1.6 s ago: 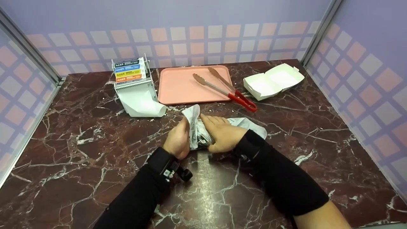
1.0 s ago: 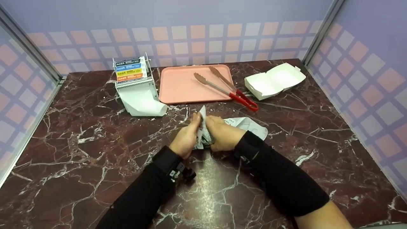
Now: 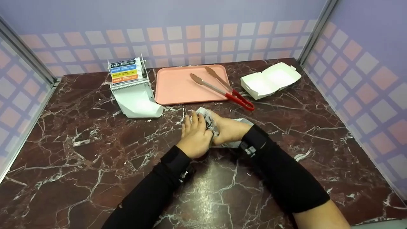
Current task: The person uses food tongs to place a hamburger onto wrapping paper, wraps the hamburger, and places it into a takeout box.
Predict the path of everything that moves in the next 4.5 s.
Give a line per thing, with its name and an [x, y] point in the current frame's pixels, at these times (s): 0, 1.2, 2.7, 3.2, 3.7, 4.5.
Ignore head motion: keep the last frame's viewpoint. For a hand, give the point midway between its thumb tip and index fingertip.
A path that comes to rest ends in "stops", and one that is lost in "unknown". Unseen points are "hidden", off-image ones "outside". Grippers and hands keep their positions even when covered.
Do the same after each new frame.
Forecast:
left hand: [204, 118] [204, 120] [206, 132] [206, 133] [208, 132] [202, 133]
right hand: [204, 123] [214, 118] [206, 117] [208, 130] [211, 130] [227, 129]

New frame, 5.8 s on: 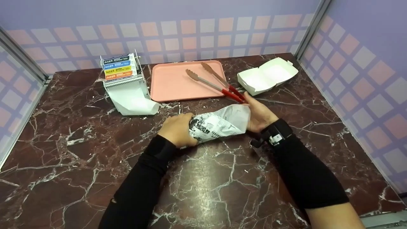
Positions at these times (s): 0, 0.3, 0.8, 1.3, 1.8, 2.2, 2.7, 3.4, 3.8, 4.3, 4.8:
hamburger in printed wrapping paper: [206, 128] [205, 127] [205, 127] [203, 127] [202, 128] [200, 128] [198, 126] [197, 126] stops
left hand: [193, 125] [192, 125] [192, 125] [192, 125] [192, 125] [192, 126] [194, 129] [203, 127] [190, 123] [182, 121] [181, 123]
right hand: [233, 98] [231, 100] [230, 98] [223, 97] [214, 103] [205, 113] [197, 126] [194, 137] [195, 138] [192, 134] [193, 128]

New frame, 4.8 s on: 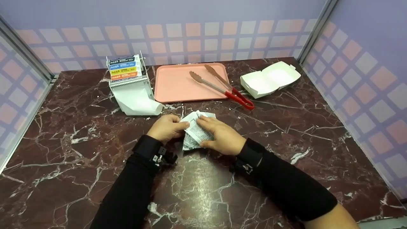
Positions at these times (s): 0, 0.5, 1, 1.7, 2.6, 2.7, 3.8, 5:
left hand: [184, 124] [184, 126] [184, 126] [182, 124] [119, 99] [118, 99] [123, 96] [124, 101]

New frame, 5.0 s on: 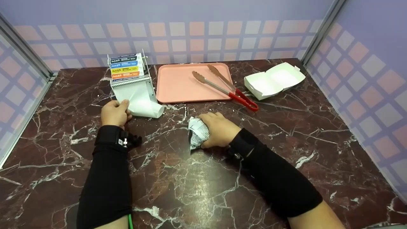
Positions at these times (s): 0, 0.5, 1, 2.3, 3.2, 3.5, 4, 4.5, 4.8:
left hand: [125, 101] [125, 102] [126, 104] [127, 106] [111, 89] [109, 81] [113, 78] [115, 76] [115, 75]

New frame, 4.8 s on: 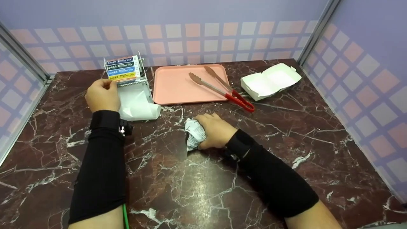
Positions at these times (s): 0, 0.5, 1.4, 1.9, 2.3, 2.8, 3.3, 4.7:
dark blue sticker label: [126, 83] [126, 82] [122, 78] [171, 104] [182, 118] [188, 123] [190, 125] [193, 123]
left hand: [111, 78] [114, 80] [118, 78] [159, 103] [172, 118] [174, 124] [179, 126] [185, 128]

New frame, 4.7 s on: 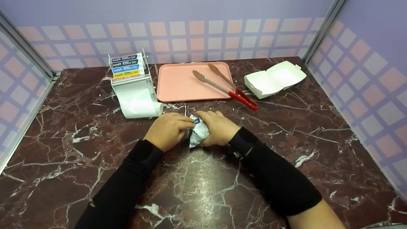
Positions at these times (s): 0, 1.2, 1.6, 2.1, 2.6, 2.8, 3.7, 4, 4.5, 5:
hamburger in printed wrapping paper: [200, 130] [201, 129] [201, 127] [200, 125] [200, 121] [200, 121] [200, 122] [200, 125] [200, 131] [202, 131]
dark blue sticker label: [196, 121] [195, 120] [196, 118] [195, 116] [197, 112] [197, 112] [195, 115] [196, 117] [195, 122] [195, 122]
left hand: [189, 125] [188, 126] [189, 125] [188, 122] [190, 116] [192, 116] [190, 113] [195, 114] [197, 122] [197, 123]
right hand: [196, 127] [196, 125] [195, 123] [194, 121] [196, 116] [195, 116] [195, 117] [197, 119] [196, 125] [203, 126]

